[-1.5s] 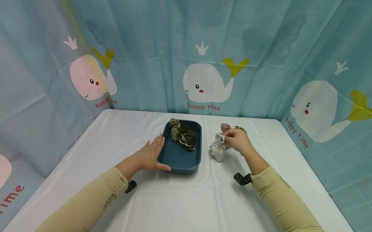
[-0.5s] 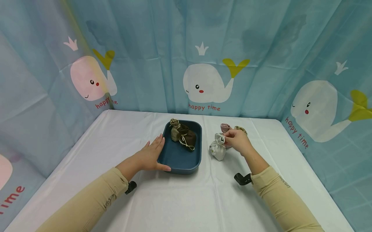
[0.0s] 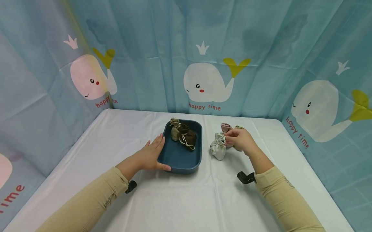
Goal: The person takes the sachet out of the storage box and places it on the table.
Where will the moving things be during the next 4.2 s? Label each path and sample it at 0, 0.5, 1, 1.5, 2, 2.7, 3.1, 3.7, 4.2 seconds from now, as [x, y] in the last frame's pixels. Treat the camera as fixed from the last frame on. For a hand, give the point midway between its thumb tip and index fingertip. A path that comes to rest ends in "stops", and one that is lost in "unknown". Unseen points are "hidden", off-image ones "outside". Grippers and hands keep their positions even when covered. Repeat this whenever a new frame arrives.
right hand: [222, 138] [226, 132] [219, 125] [204, 120] [190, 120] [181, 124] [180, 128] [181, 130] [183, 129]

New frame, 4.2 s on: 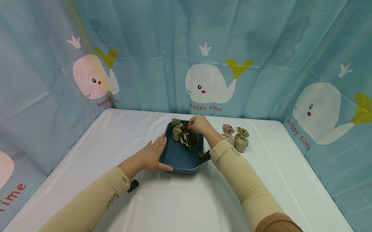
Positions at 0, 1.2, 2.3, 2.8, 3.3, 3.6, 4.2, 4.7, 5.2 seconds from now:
dark brown drawstring sachet: [189, 137] [190, 134] [199, 126] [208, 123] [220, 123] [227, 124] [240, 130] [243, 139] [241, 147]
right hand: [185, 129] [189, 122] [201, 115] [213, 112] [227, 111] [235, 113] [249, 118] [250, 127] [246, 136]

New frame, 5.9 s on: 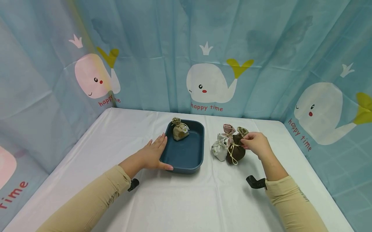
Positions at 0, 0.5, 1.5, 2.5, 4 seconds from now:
right hand: [240, 141] [236, 143] [239, 136] [220, 124] [180, 118]

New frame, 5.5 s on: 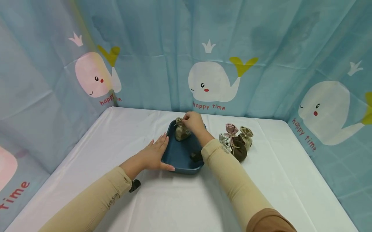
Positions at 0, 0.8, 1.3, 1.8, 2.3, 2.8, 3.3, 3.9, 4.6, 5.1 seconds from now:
khaki drawstring sachet: [182, 131] [184, 127] [187, 127] [194, 127] [214, 130] [242, 134] [255, 141] [259, 150] [254, 155] [254, 155]
right hand: [178, 121] [183, 117] [187, 116] [196, 115] [218, 116] [248, 119] [263, 127] [265, 138] [258, 143] [254, 145]

